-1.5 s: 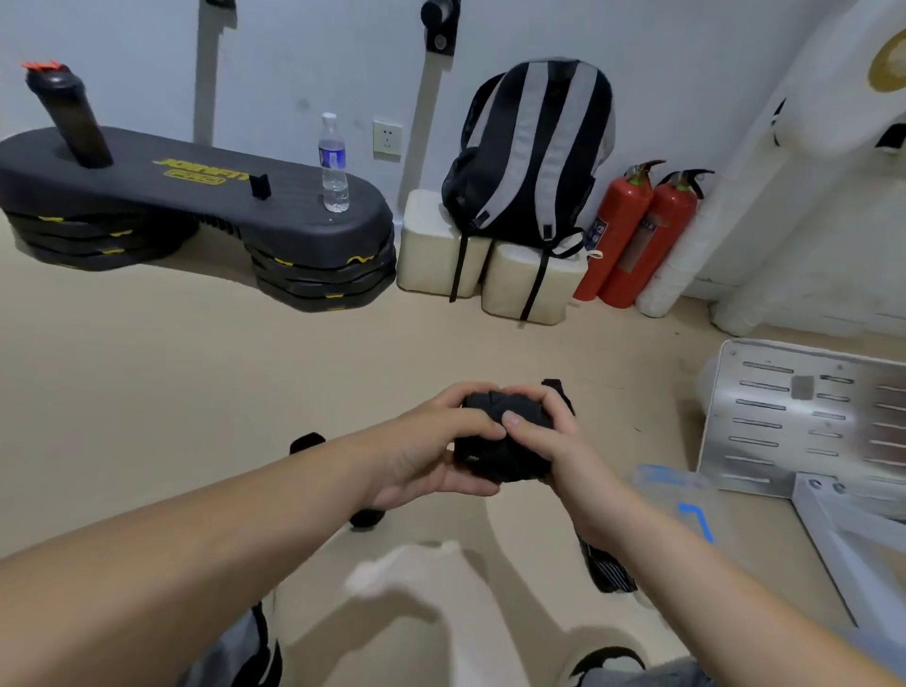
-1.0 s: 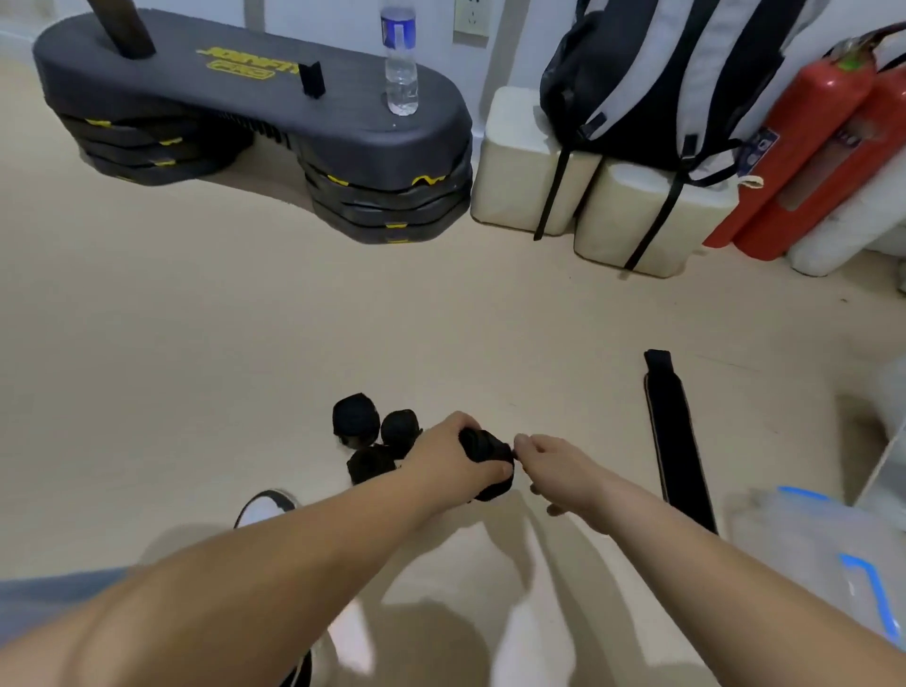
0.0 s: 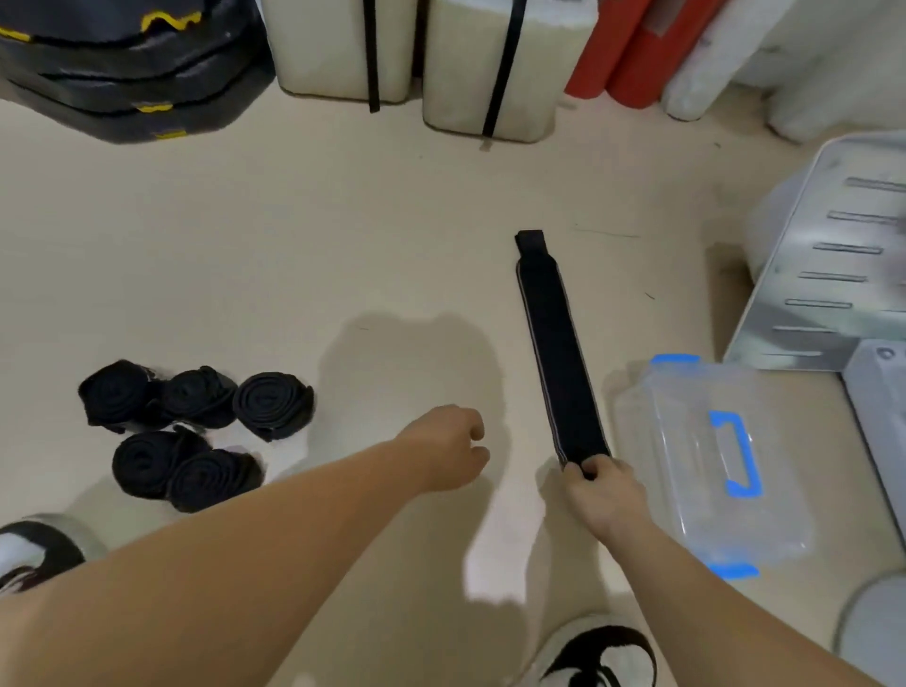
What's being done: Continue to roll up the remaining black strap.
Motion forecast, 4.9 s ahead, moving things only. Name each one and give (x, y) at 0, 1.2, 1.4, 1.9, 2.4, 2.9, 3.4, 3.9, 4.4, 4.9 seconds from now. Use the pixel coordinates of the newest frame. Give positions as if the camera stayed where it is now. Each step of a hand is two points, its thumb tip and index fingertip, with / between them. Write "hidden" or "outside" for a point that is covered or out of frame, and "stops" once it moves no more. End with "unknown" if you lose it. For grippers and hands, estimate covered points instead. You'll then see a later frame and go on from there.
black strap with grey edging: (559, 354) (464, 437) (437, 451) hidden hidden hidden hidden hidden hidden hidden
left hand: (485, 446)/(477, 431) (455, 394)/(467, 389) (425, 384)/(436, 374) unknown
right hand: (572, 467)/(577, 473) (465, 387)/(434, 395) (479, 330)/(462, 321) unknown

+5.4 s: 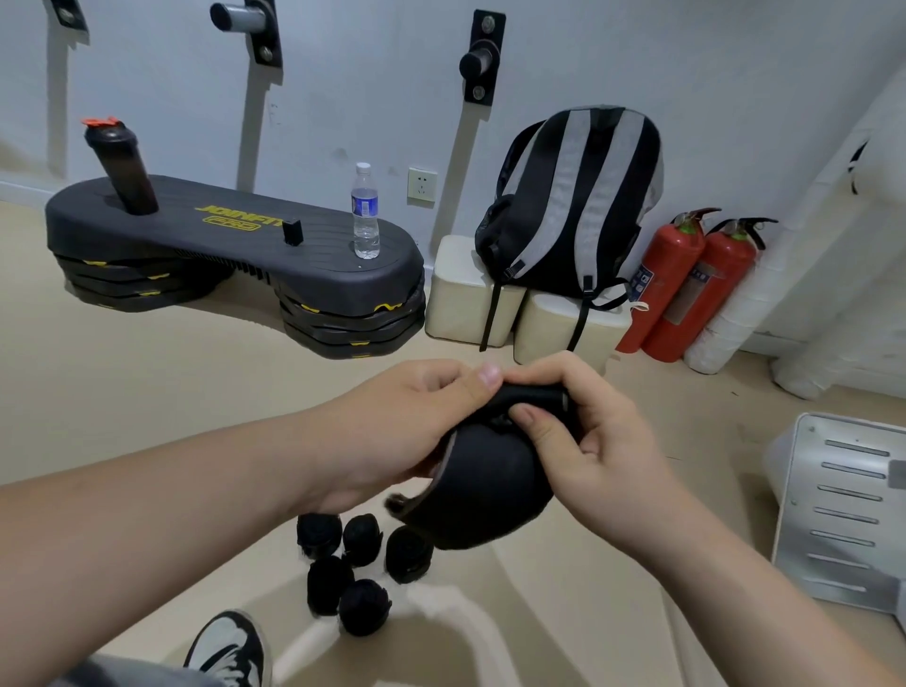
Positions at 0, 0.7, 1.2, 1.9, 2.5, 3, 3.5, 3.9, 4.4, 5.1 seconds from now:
black strap with grey edging: (493, 460) (496, 452) (513, 453) (498, 470) (508, 474) (511, 479) (491, 482) (505, 467) (515, 449) (549, 423)
left hand: (494, 371)/(509, 409) (493, 355)/(515, 391) (502, 375)/(498, 371) (492, 354)/(501, 391) (492, 358)/(522, 409) (529, 408)/(503, 378) (486, 346)/(503, 396) (515, 381)/(487, 406) (527, 362)/(531, 410) (527, 435)/(505, 430)
right hand: (514, 412)/(501, 391) (518, 412)/(504, 388) (504, 387)/(489, 387) (491, 444)/(490, 394) (498, 444)/(503, 418) (528, 374)/(473, 393) (487, 436)/(496, 412) (531, 379)/(466, 396) (518, 426)/(519, 396) (574, 364)/(526, 392)

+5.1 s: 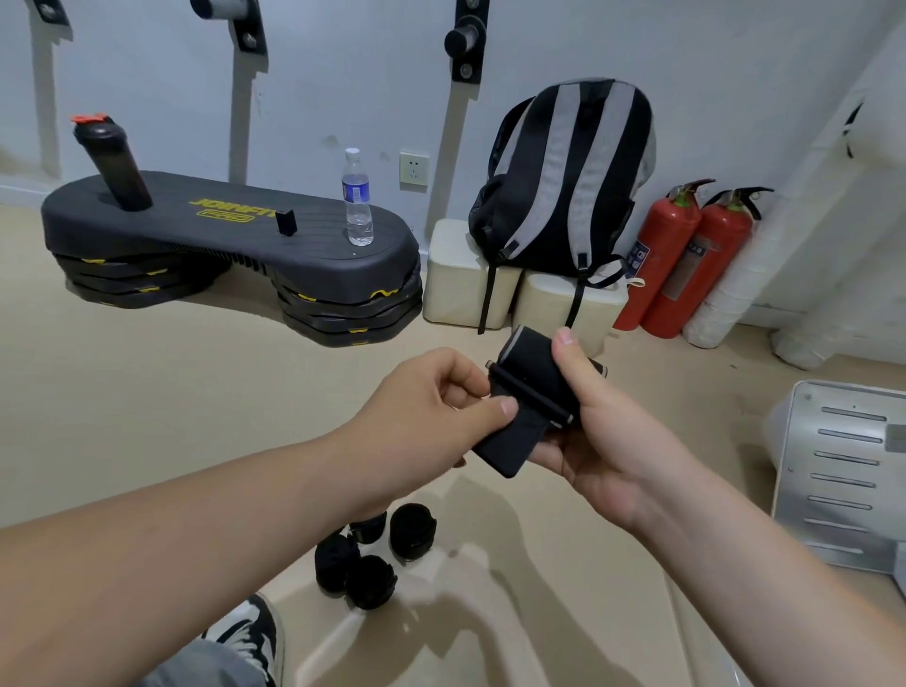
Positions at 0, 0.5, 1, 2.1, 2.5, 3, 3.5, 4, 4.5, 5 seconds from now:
black strap with grey edging: (532, 390) (525, 395) (521, 401) (517, 395) (498, 408) (496, 407) (498, 406) (547, 451) (503, 524) (439, 568)
left hand: (510, 402)/(490, 399) (494, 418)/(481, 388) (504, 417)/(486, 443) (466, 341)/(510, 364) (473, 339)/(513, 398) (489, 376)/(492, 362) (497, 350)/(495, 400) (545, 369)/(526, 425) (524, 489)/(508, 509) (441, 555)/(439, 545)
right hand: (554, 332)/(510, 362) (555, 337)/(503, 373) (554, 341)/(512, 373) (506, 365)/(521, 350) (482, 393)/(494, 366) (507, 381)/(487, 385) (488, 446)/(492, 376) (543, 398)/(505, 427) (497, 577)/(508, 512) (473, 560)/(476, 567)

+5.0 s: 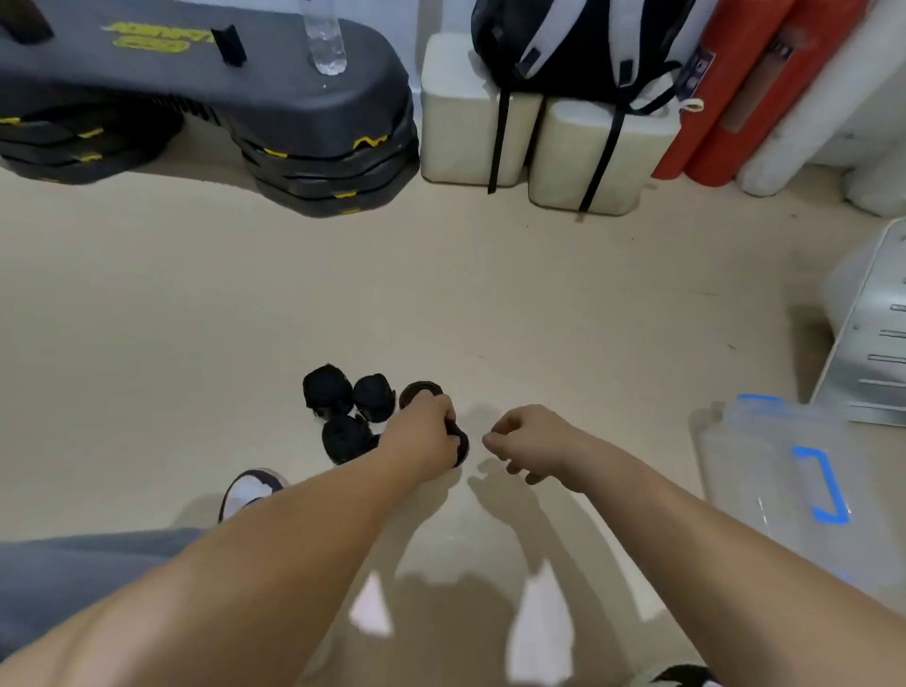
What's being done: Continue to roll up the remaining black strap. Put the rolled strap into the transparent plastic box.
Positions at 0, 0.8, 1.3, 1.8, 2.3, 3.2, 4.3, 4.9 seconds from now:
black strap with grey edging: (453, 445) (430, 465) stops
transparent plastic box with blue latches: (793, 493) (816, 496) (785, 488) (746, 485) (660, 442) (534, 478) (529, 464) (527, 477)
transparent lid with blue handle: (811, 484) (843, 485) (807, 479) (770, 476) (684, 435) (541, 464) (676, 468) (647, 514)
left hand: (454, 433)/(452, 422) (604, 474)/(603, 462) (625, 496)/(617, 489) (639, 508)/(632, 497) (619, 469)/(602, 440) (494, 471)/(490, 481) (489, 495)/(484, 472) (474, 493)/(482, 481)
right hand: (490, 437)/(493, 443) (725, 495)/(753, 464) (723, 525)/(726, 515) (770, 500)/(842, 469) (710, 456)/(727, 472) (552, 452)/(566, 464) (683, 454)/(687, 474) (630, 462)/(649, 451)

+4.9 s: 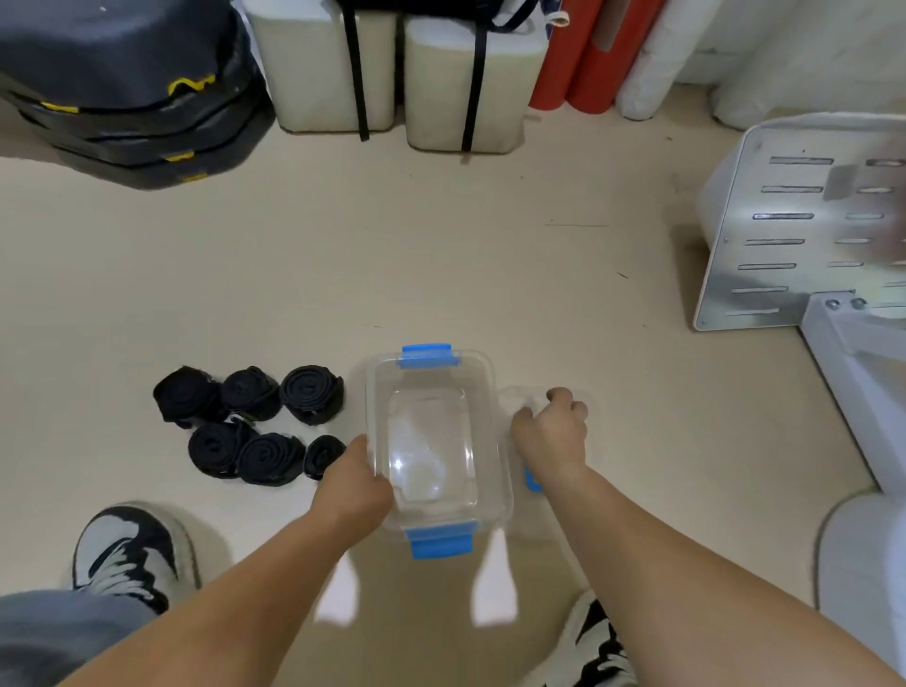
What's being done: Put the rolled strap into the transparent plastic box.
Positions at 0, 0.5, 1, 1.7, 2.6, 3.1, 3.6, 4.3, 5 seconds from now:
large rolled black strap: (311, 394) (309, 394) (309, 403) (291, 398) (326, 380) (350, 368) (457, 429) (443, 398) (458, 394)
black strap with grey edging: (324, 456) (324, 456) (327, 455) (323, 458) (333, 455) (325, 438) (368, 388) (429, 443) (458, 443)
rolled black strap with yellow mark: (251, 392) (251, 392) (251, 392) (242, 391) (261, 394) (306, 330) (420, 400) (409, 387) (411, 392)
rolled black strap: (270, 459) (272, 453) (273, 448) (283, 454) (284, 461) (285, 442) hidden hidden hidden
transparent lid with blue handle: (552, 460) (546, 437) stops
left hand: (372, 480)/(380, 464) (307, 459)/(303, 440) (329, 469)/(307, 428) (318, 471)/(297, 432) (322, 462)/(313, 435) (321, 443)/(310, 418) (372, 400)/(368, 363) (421, 448)/(420, 415) (461, 460)/(453, 432)
right hand: (531, 412)/(550, 396) (323, 415)/(301, 376) (308, 410)/(279, 383) (275, 416)/(225, 363) (279, 404)/(248, 371) (324, 345)/(296, 297) (426, 413)/(408, 372) (429, 398)/(427, 358) (463, 472)/(437, 445)

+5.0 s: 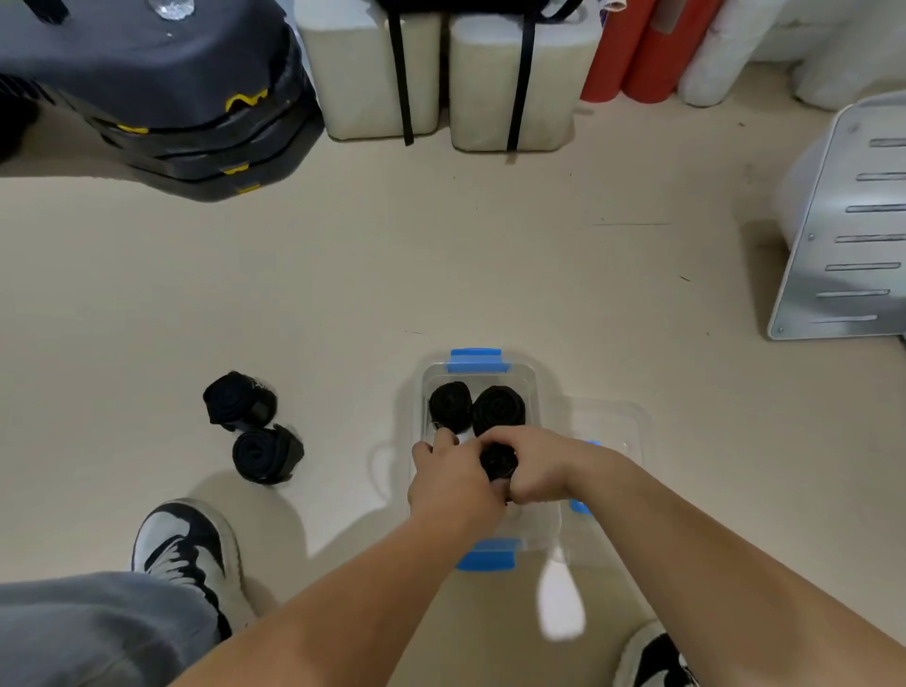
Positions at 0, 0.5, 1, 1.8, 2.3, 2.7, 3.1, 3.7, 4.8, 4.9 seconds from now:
black strap with grey edging: (497, 459) (468, 434) (455, 453) (437, 467) (445, 458) (452, 450) (459, 443) (461, 444) (449, 424) (449, 424)
rolled black strap: hidden (468, 482) (520, 485) (497, 479) (496, 470) (504, 474) (489, 460) (484, 463) (499, 438) (501, 433)
transparent plastic box with blue latches: (481, 460) (481, 460) (481, 460) (481, 460) (481, 460) (481, 460) (481, 460) (481, 460) (488, 435) (490, 433)
left hand: (499, 478)/(492, 447) (465, 501)/(477, 462) (523, 498)/(521, 455) (511, 497)/(493, 471) (471, 473)/(478, 447) (439, 486)/(451, 464) (442, 448)/(445, 427) (437, 442)/(446, 424) (429, 466)/(408, 397) (427, 467)/(407, 395)
right hand: (501, 492)/(474, 460) (470, 448)/(465, 438) (503, 431)/(485, 427) (500, 492)/(487, 450) (502, 493)/(494, 448) (520, 478)/(511, 456) (501, 468)/(493, 440) (504, 465)/(491, 454) (451, 485)/(445, 443) (453, 479)/(448, 439)

